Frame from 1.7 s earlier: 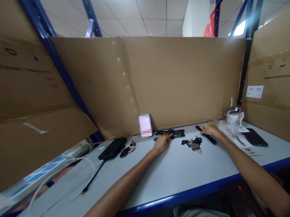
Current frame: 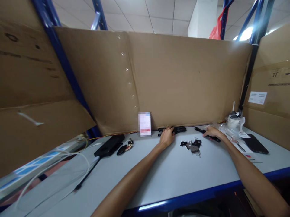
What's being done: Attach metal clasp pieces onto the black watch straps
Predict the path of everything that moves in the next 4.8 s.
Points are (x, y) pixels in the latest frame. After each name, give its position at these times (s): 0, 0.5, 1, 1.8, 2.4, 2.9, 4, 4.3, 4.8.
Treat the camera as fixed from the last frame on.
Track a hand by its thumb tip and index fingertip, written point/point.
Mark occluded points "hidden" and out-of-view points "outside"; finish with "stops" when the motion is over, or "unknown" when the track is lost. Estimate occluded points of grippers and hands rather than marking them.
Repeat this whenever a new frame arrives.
black watch strap: (208, 134) (190, 135) (183, 143) (178, 138) (178, 139) (176, 139) stops
left hand: (173, 133)/(176, 128) (181, 142)/(185, 131) (181, 146)/(178, 150) (177, 142)/(177, 147) (176, 142)/(175, 149) (177, 140)/(173, 148) (176, 142)/(173, 148) stops
right hand: (204, 135)/(207, 136) (192, 143)/(191, 136) (188, 147)/(185, 141) (181, 141)/(183, 143) (182, 142)/(182, 143) (185, 140)/(180, 139) (180, 140)/(179, 142) (179, 140)/(177, 143) (183, 141)/(177, 143)

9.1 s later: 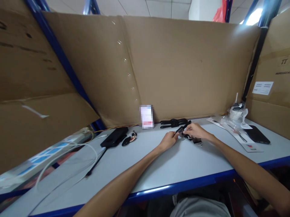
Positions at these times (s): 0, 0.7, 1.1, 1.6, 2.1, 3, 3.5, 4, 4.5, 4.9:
black watch strap: (179, 131) (172, 127) (173, 130) (173, 132) (174, 131) (164, 143) (162, 140) (168, 130) (170, 129) (176, 127)
square metal clasp plate: (185, 134) (198, 129) (205, 129) stops
left hand: (180, 133)/(176, 140) (171, 128)/(169, 134) (171, 130)/(171, 133) (169, 130)/(169, 131) (171, 132)/(172, 132) (163, 140)/(163, 144) (160, 142)/(160, 143) (168, 134)/(172, 132) (173, 138)/(175, 135) (178, 137)/(181, 132)
right hand: (185, 133)/(186, 135) (198, 128)/(203, 129) (205, 128)/(210, 130) (204, 129)/(210, 130) (204, 129)/(210, 130) (205, 130)/(210, 130) (204, 130)/(210, 130) (206, 129)/(211, 130) (207, 126)/(209, 128) (207, 126)/(209, 128)

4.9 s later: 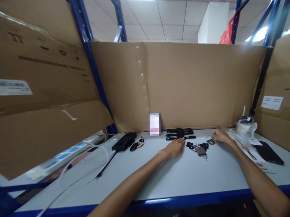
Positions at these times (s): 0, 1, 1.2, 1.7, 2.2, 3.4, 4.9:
left hand: (182, 148)/(186, 143) (183, 142)/(184, 139) (183, 142)/(184, 139) (186, 147)/(191, 143) (187, 150)/(193, 142) (184, 145)/(185, 138) (183, 135)/(183, 131)
right hand: (213, 138)/(214, 141) (212, 135)/(211, 136) (212, 137)/(211, 137) (211, 136)/(211, 137) (211, 136)/(212, 139) (213, 135)/(212, 137) (211, 137)/(211, 137)

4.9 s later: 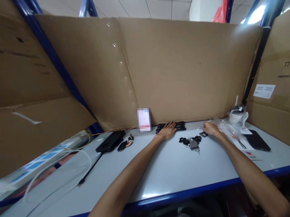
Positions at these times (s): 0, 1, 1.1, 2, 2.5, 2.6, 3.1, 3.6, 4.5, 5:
square metal clasp plate: (203, 134) (203, 134) (203, 134) (200, 136) hidden hidden hidden hidden hidden (184, 135)
pile of metal and black clasp pieces: (191, 142) (191, 142) (191, 142) (195, 140) (198, 142) (197, 140) (202, 141) (200, 138) (196, 138) (187, 144)
left hand: (176, 129)/(177, 124) (176, 127)/(177, 122) (175, 127)/(176, 122) (197, 144)/(194, 134) (202, 144)/(200, 138) (200, 142)/(200, 139) (201, 142)/(207, 137) (212, 141)/(205, 134) (198, 142)/(196, 139) (180, 147)/(180, 143)
right hand: (204, 129)/(204, 129) (204, 129)/(204, 130) (203, 129)/(203, 130) (200, 133)/(198, 135) (196, 132)/(198, 135) (198, 129)/(199, 130) (206, 125)/(206, 127) (206, 125)/(206, 127) (199, 138)/(203, 139) (195, 135)/(194, 134)

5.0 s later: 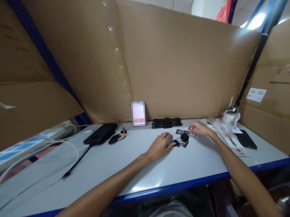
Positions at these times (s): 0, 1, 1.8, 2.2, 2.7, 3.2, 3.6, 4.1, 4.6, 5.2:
black watch strap: (167, 125) (167, 127) (161, 136) (158, 132) (157, 132) (158, 132) (159, 132) (162, 132) stops
square metal clasp plate: (179, 131) (179, 131) (179, 130) (178, 131) (169, 129) (165, 131) (164, 131) stops
pile of metal and black clasp pieces: (182, 140) (177, 143) stops
left hand: (175, 142)/(174, 139) (168, 128)/(166, 126) (162, 139)/(158, 137) (161, 132)/(156, 138) (160, 129)/(158, 134) (160, 128)/(161, 136) (160, 128)/(160, 136) (165, 132)/(162, 138) stops
right hand: (190, 131)/(189, 131) (189, 123)/(191, 128) (180, 132)/(181, 127) (178, 132)/(181, 130) (171, 128)/(175, 129) (165, 132)/(171, 134) (164, 133)/(170, 134) (165, 134)/(169, 136) stops

